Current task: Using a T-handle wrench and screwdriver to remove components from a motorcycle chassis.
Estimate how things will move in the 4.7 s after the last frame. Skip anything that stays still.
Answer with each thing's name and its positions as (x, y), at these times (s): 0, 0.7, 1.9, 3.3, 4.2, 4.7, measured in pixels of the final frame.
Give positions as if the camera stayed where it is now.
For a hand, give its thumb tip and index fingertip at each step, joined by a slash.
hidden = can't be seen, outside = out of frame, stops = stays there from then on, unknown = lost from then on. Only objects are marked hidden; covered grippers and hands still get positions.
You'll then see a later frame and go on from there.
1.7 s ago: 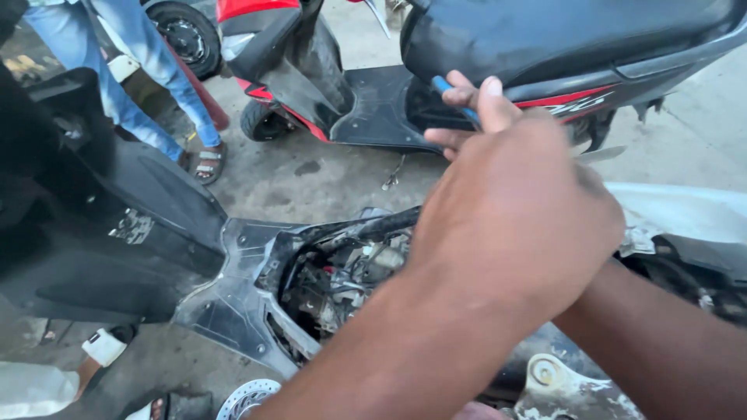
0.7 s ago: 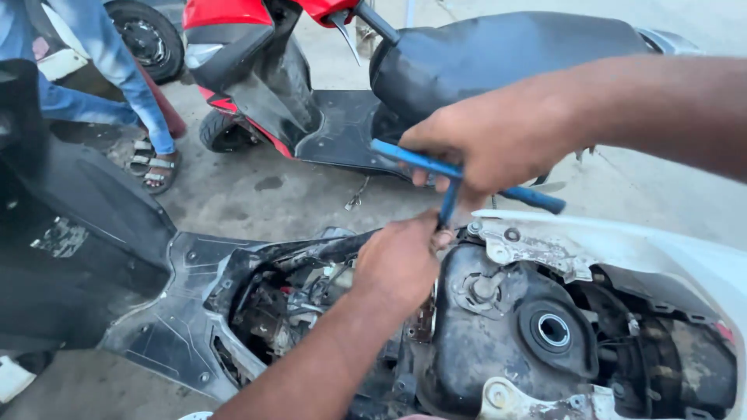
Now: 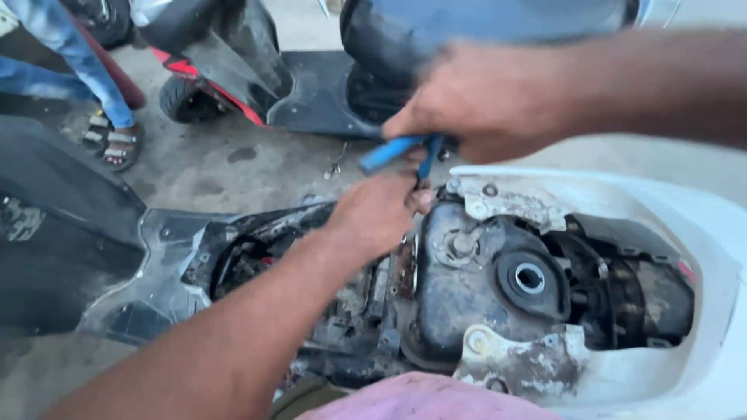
blue T-handle wrench: (430, 152) (409, 150) (406, 132) (413, 143) (521, 187) (612, 192)
left hand: (431, 196)/(423, 195) (423, 192)/(415, 191) (399, 175)/(398, 161) (407, 244)/(408, 229) (398, 267)/(396, 258) (396, 262)/(390, 252)
right hand: (454, 159)/(421, 149) (445, 146)/(399, 160) (410, 117)/(423, 77) (435, 169)/(446, 150) (509, 165)/(523, 155) (630, 162)/(622, 178)

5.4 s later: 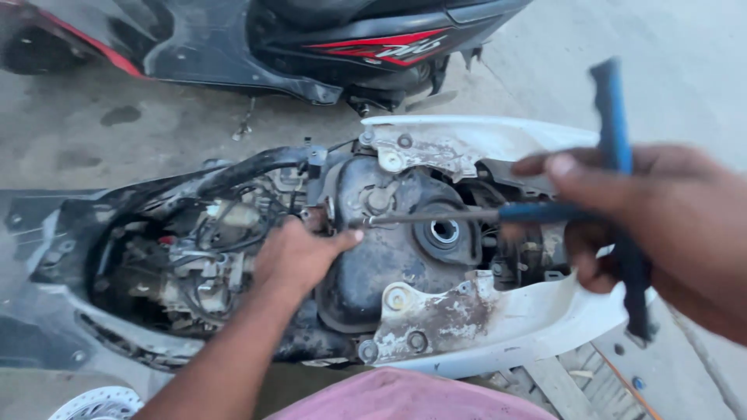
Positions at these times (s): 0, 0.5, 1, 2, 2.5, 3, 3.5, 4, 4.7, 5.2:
blue T-handle wrench: (543, 213) (447, 293) (395, 316) (337, 388) (402, 394) (385, 383) (320, 316) (328, 328) (349, 294) (382, 252)
rusty metal latch bracket: (315, 222) (226, 238) (129, 364) (290, 386) (354, 251) (406, 254) (411, 271) stops
left hand: (357, 231)/(302, 239) (218, 239)/(210, 246) (155, 322)/(148, 344) (334, 341)/(304, 322) (378, 195)/(355, 187) (389, 186)/(362, 172) (349, 272)/(356, 287) (345, 266)/(353, 279) (379, 243)/(390, 252) (379, 239)/(380, 249)
right hand: (565, 166)/(547, 185) (447, 328)/(443, 309) (396, 349)/(396, 346) outside (376, 405)/outside (389, 407)/(386, 367) (348, 378)/(353, 350) (340, 360)/(340, 339) (349, 344)/(357, 350) (367, 309)/(384, 329)

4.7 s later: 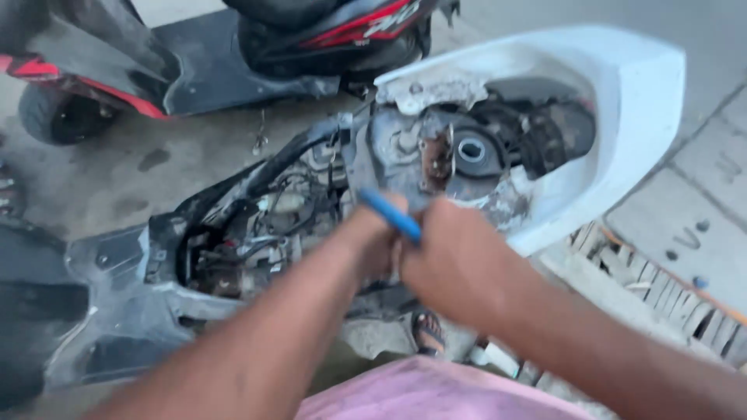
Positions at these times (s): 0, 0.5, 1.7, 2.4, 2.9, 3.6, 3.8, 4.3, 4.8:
blue T-handle wrench: (394, 217) (413, 178) (387, 207) (415, 193) (405, 222) (387, 233) (386, 236) (420, 246) (425, 253)
left hand: (408, 176)/(420, 179) (407, 179)/(411, 186) (391, 185)/(394, 192) (418, 187)/(416, 199) (401, 195)/(407, 211) (386, 206)/(396, 213) (394, 219)/(397, 233) (415, 221)/(426, 230) (431, 235)/(436, 251)
right hand: (406, 241)/(414, 251) (413, 213)/(433, 231) (413, 225)/(417, 232) (426, 224)/(446, 229) (425, 248)/(417, 243) (412, 256)/(409, 253) (411, 269)/(412, 269) (455, 282)/(436, 274) (447, 291)/(434, 293)

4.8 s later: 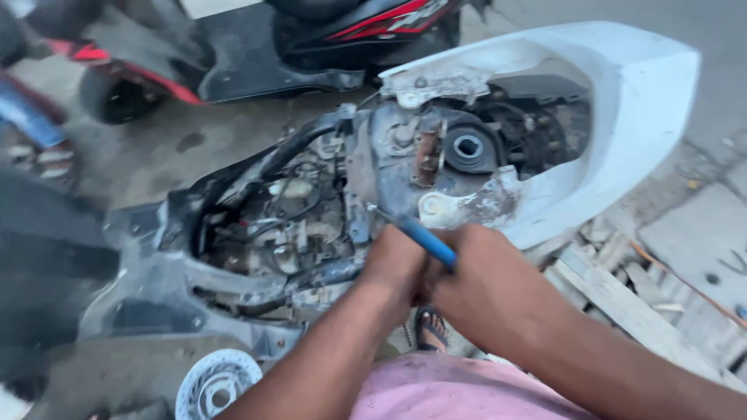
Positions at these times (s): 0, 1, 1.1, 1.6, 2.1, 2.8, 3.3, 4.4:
blue T-handle wrench: (425, 239) (411, 276) (379, 250) (397, 218) (388, 203) (430, 210) (409, 185) (403, 180)
left hand: (436, 226)/(438, 240) (403, 226)/(405, 228) (403, 234)/(405, 232) (400, 204)/(407, 219) (383, 164)/(380, 192) (376, 229)/(376, 229) (409, 209)/(409, 203) (413, 230)/(394, 205)
right hand: (437, 273)/(427, 276) (424, 296)/(419, 262) (390, 264)/(393, 239) (390, 237)/(385, 226) (393, 207)/(386, 199) (446, 232)/(437, 222) (423, 208)/(440, 211) (409, 207)/(428, 210)

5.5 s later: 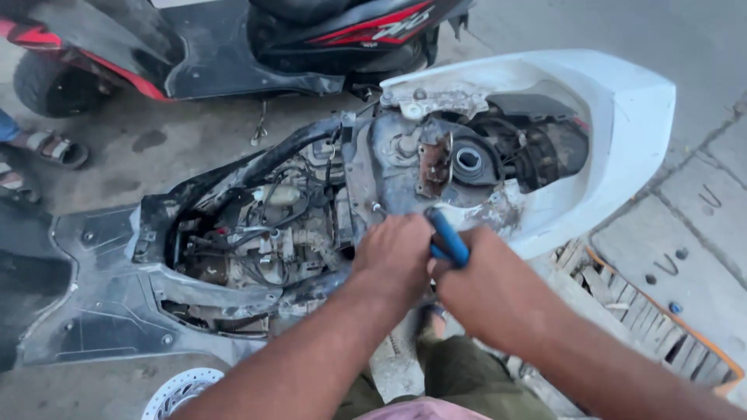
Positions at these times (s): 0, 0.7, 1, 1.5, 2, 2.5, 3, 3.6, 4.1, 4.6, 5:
blue T-handle wrench: (445, 240) (425, 236) (436, 237) (440, 215) (443, 241) (444, 225) (411, 255) (405, 241) (400, 221) (370, 204) (427, 240)
left hand: (438, 267)/(425, 253) (428, 237)/(409, 231) (429, 214)/(406, 216) (419, 238)/(413, 230) (422, 255)/(399, 232) (408, 234)/(399, 240) (407, 253)/(398, 249) (406, 226)/(380, 215) (407, 212)/(365, 176) (394, 195)/(363, 191) (404, 209)/(391, 205)
right hand: (429, 257)/(449, 274) (442, 255)/(434, 250) (452, 239)/(446, 235) (429, 229)/(439, 243) (432, 252)/(444, 255) (433, 230)/(439, 238) (419, 262)/(407, 252) (418, 249)/(406, 236) (413, 229)/(404, 220) (392, 221)/(387, 208) (427, 247)/(403, 224)

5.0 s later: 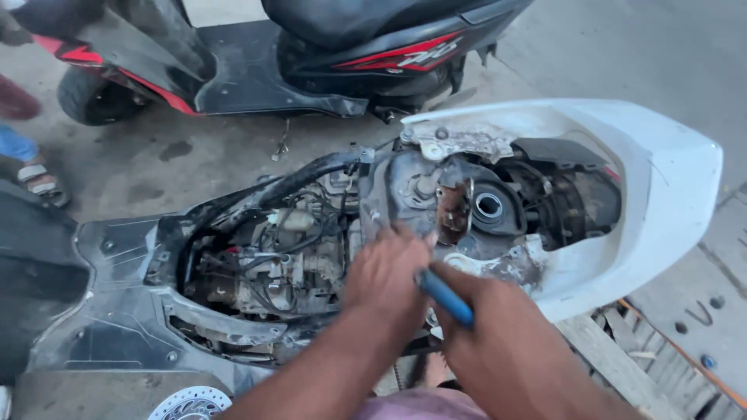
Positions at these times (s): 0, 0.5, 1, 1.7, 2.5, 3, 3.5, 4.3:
blue T-handle wrench: (444, 296) (427, 258) (407, 261) (430, 273) (434, 283) (435, 299) (454, 300) (470, 305)
left hand: (420, 256)/(406, 249) (421, 265)/(406, 243) (404, 269)/(387, 226) (409, 275)/(393, 247) (412, 287)/(404, 269) (390, 309)/(387, 306) (407, 300)/(397, 287) (406, 287)/(403, 270)
right hand: (445, 311)/(419, 279) (432, 282)/(421, 281) (431, 288)/(416, 273) (432, 281)/(418, 275) (436, 291)/(418, 279) (423, 325)/(413, 317) (442, 313)/(442, 307) (458, 314)/(458, 322)

